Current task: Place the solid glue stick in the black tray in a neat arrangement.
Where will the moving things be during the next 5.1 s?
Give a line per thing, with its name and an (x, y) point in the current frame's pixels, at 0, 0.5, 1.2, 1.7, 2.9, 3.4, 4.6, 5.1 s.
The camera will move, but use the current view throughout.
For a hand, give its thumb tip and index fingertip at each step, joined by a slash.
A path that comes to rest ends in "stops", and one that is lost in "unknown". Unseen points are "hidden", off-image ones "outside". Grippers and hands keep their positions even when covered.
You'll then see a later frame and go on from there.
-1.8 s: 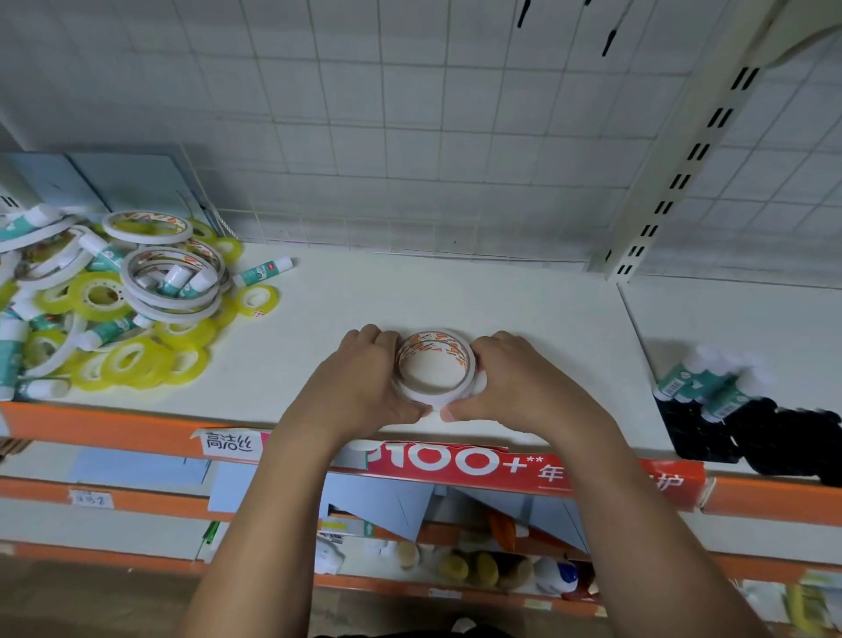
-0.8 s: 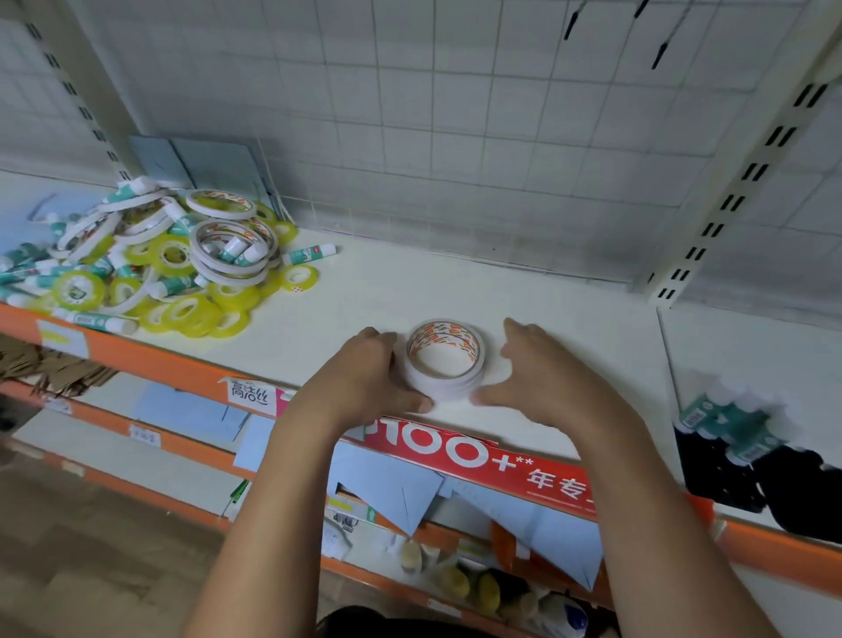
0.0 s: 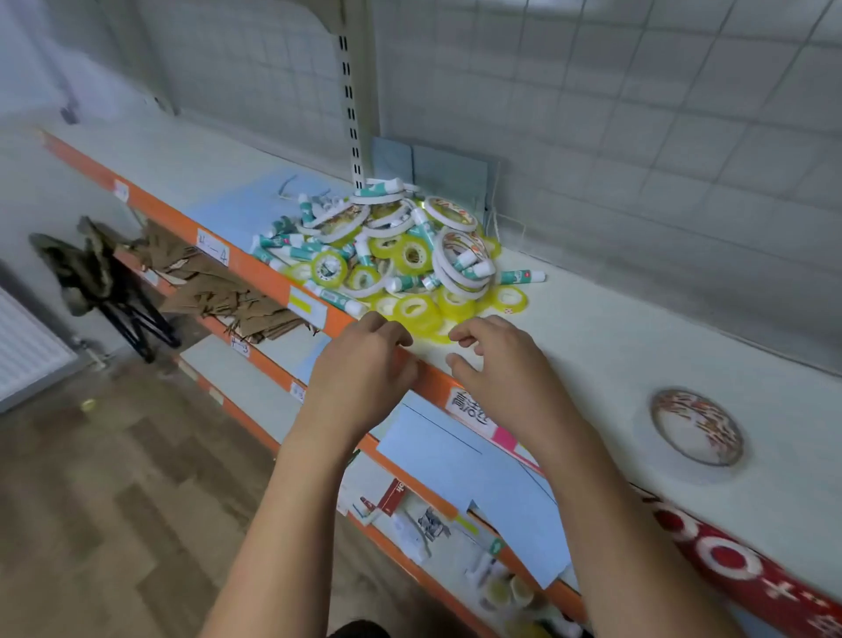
green and white glue stick: (479, 271) (479, 271) (481, 268) (472, 270) (499, 268) (501, 276) (609, 401) outside
green and white glue stick: (464, 260) (464, 260) (464, 260) hidden (446, 286) (445, 298) (540, 348) outside
left hand: (412, 352)/(410, 334) (365, 311)/(369, 301) (406, 275)/(409, 270) (411, 285)/(412, 275) (448, 285)/(460, 246) (446, 300)/(455, 279) (535, 354)/(545, 342) outside
right hand: (449, 354)/(449, 337) (399, 313)/(398, 302) (477, 263)/(465, 250) (465, 268)/(459, 254) (499, 270)/(490, 256) (503, 279)/(500, 258) (601, 415)/(607, 390) outside

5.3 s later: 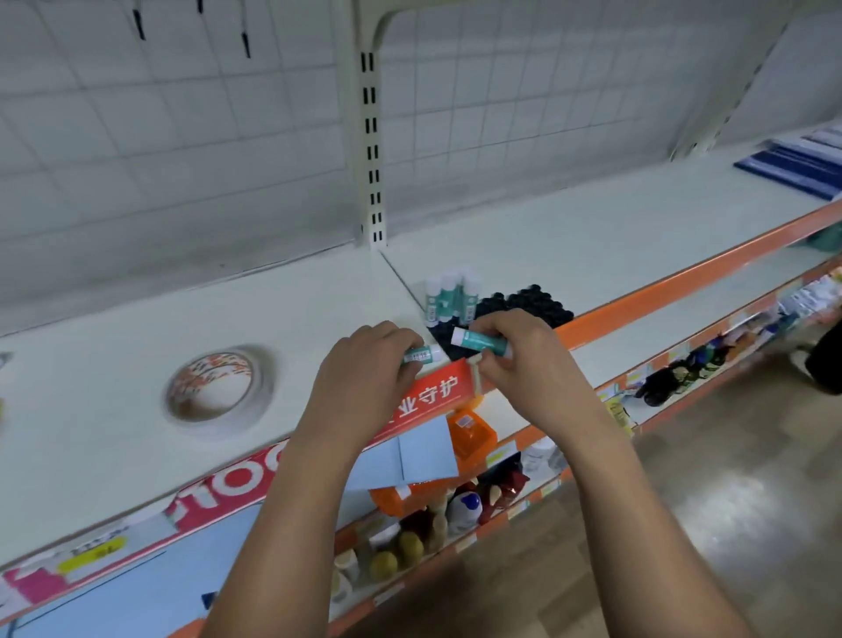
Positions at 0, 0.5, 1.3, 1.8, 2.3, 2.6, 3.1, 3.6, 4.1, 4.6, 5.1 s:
green and white glue stick: (479, 342) (475, 335) (478, 322) (461, 295) stops
green and white glue stick: (418, 355) (439, 352) hidden hidden hidden hidden (436, 363) (438, 363) (428, 362) (432, 327) (450, 304)
left hand: (420, 356)/(422, 337) (449, 346)/(446, 335) (458, 337)/(460, 318) (456, 322)/(451, 322) (456, 318)/(449, 324) (454, 320)/(447, 328) (422, 351)/(426, 341) (419, 345)/(427, 348) (407, 355)/(414, 348) (420, 316)/(410, 306) (446, 296)/(444, 280)
right hand: (487, 352)/(471, 330) (483, 348)/(467, 327) (475, 337)/(466, 308) (482, 333)/(466, 323) (481, 332)/(467, 335) (482, 331)/(465, 331) (470, 339)/(453, 329) (462, 348)/(444, 338) (456, 339)/(440, 335) (455, 348)/(445, 325) (467, 339)/(466, 348)

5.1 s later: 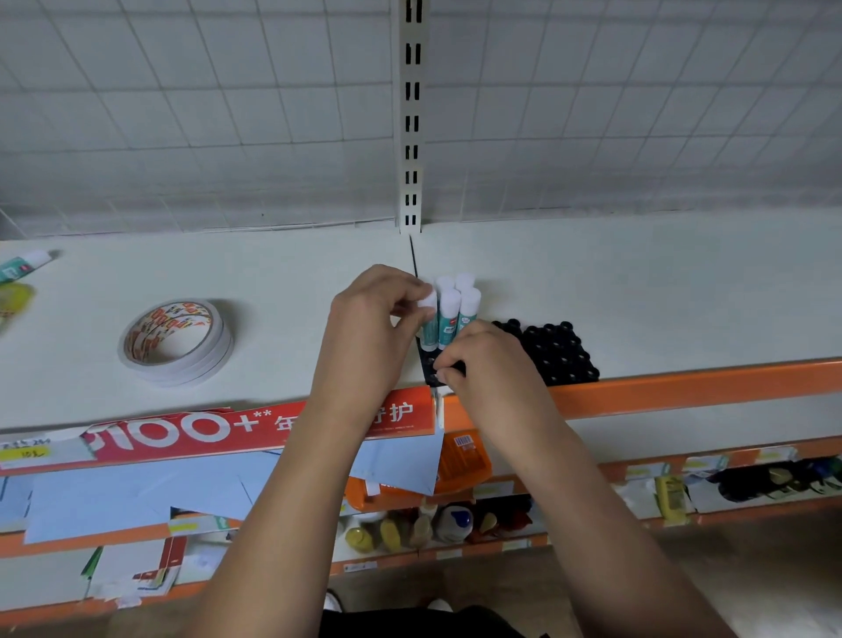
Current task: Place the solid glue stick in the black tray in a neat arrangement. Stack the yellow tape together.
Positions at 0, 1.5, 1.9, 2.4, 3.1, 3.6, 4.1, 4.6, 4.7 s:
green and white glue stick: (428, 320) (410, 290) hidden hidden hidden hidden hidden hidden hidden
white tape roll: hidden outside outside outside outside (18, 288) (130, 311) (155, 334) (155, 334)
white tape roll: hidden outside outside outside outside outside (24, 276) (108, 317) (125, 317)
left hand: (426, 308)/(429, 289) (269, 304)/(275, 297) outside outside outside outside (5, 321)/(52, 265) (98, 366)/(143, 300) (119, 368)/(165, 300)
right hand: (448, 363)/(445, 372) (316, 334)/(304, 317) outside outside outside outside/(9, 258) (88, 353)/(124, 282) (153, 385)/(208, 291) (177, 383)/(232, 295)

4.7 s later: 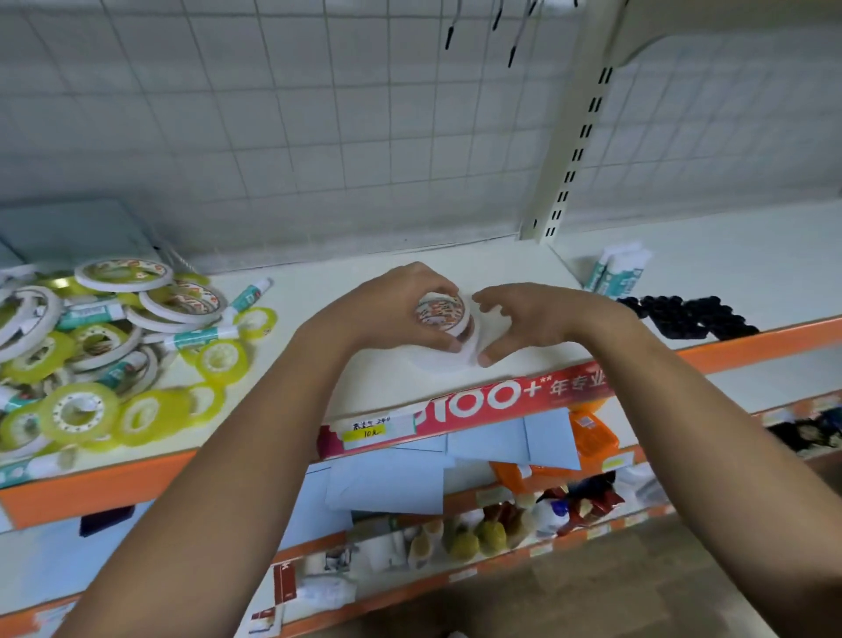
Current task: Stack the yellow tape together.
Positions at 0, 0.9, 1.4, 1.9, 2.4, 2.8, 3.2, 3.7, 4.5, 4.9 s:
yellow tape roll: (255, 322) (255, 322) (255, 322) (257, 321) (266, 331) (314, 311) (476, 279) (551, 321) (551, 330) (551, 330)
yellow tape roll: (221, 360) (221, 360) (221, 360) (212, 363) (230, 355) (261, 326) (418, 278) (531, 298) (548, 321) (553, 322)
left hand: (462, 347)/(459, 298) (457, 362)/(424, 319) (390, 351)/(354, 329) (212, 372)/(199, 356) (241, 369)/(226, 334) (269, 340)/(263, 305) (430, 293)/(428, 263) (551, 308)/(542, 279) (565, 332)/(556, 303) (571, 334)/(563, 302)
right hand: (477, 362)/(471, 296) (468, 362)/(455, 321) (433, 284)/(409, 263) (263, 332)/(248, 323) (255, 348)/(259, 335) (302, 332)/(301, 307) (469, 299)/(473, 272) (552, 336)/(551, 315) (579, 326)/(559, 302) (578, 333)/(558, 306)

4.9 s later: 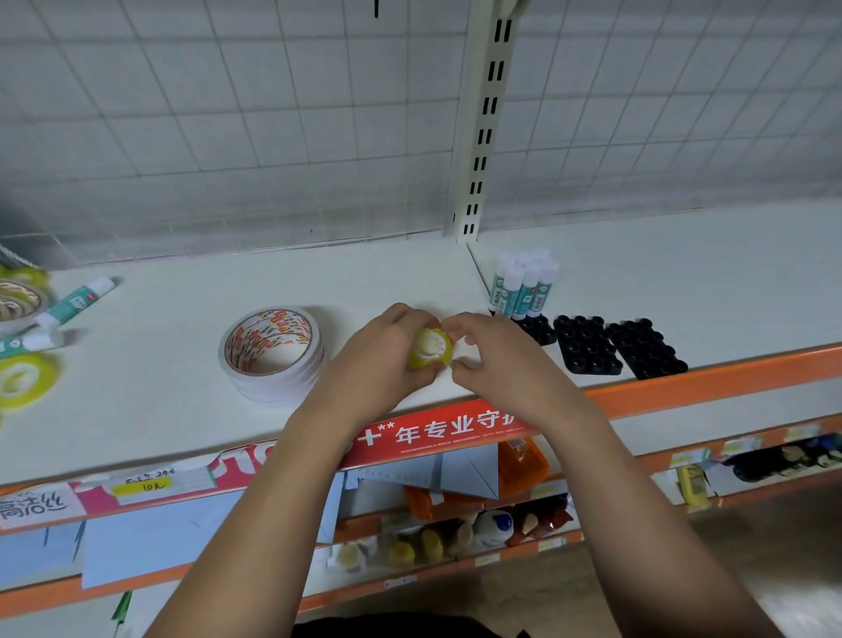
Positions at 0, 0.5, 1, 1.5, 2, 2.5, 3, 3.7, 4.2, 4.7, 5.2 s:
yellow tape roll: (20, 379) (20, 379) (20, 379) (8, 385) outside (128, 351) (363, 318) (435, 340) (428, 345) stops
yellow tape roll: outside outside outside outside outside (66, 369) (287, 323) (402, 328) (427, 337) stops
left hand: (441, 365)/(440, 323) (284, 317)/(283, 291) outside outside outside (67, 388)/(81, 330) (300, 341)/(303, 289) (423, 344)/(419, 294) (443, 363)/(431, 291) (429, 363)/(405, 334) (430, 358)/(403, 342)
right hand: (455, 362)/(438, 327) (317, 298)/(299, 270) outside outside outside (106, 382)/(126, 318) (350, 340)/(358, 288) (429, 365)/(426, 298) (439, 367)/(443, 345) (438, 365)/(447, 347) (424, 371)/(440, 352)

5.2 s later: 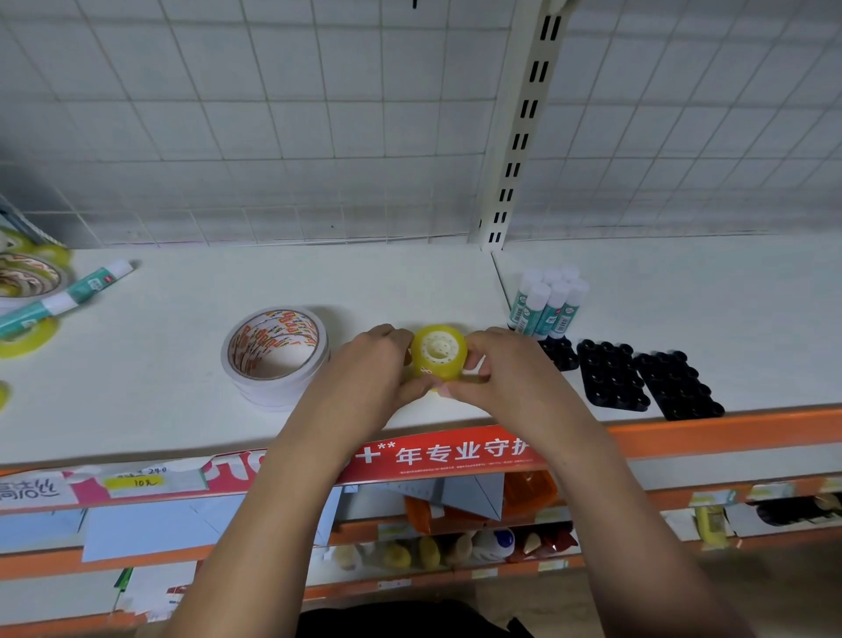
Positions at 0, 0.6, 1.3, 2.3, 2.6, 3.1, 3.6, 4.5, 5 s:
yellow tape roll: outside outside outside outside outside (181, 326) (429, 318) (442, 344) (441, 340)
yellow tape roll: outside outside outside outside outside (95, 332) (343, 318) (444, 330) (443, 327)
left hand: (441, 375)/(414, 355) (433, 383)/(420, 350) (99, 399)/(107, 370) outside outside (109, 355)/(108, 294) (360, 340)/(354, 282) (451, 360)/(436, 287) (443, 359)/(419, 298)
right hand: (433, 388)/(451, 369) (457, 388)/(471, 348) (135, 376)/(117, 340) outside outside (163, 353)/(162, 308) (417, 342)/(414, 302) (443, 373)/(452, 340) (452, 365)/(469, 305)

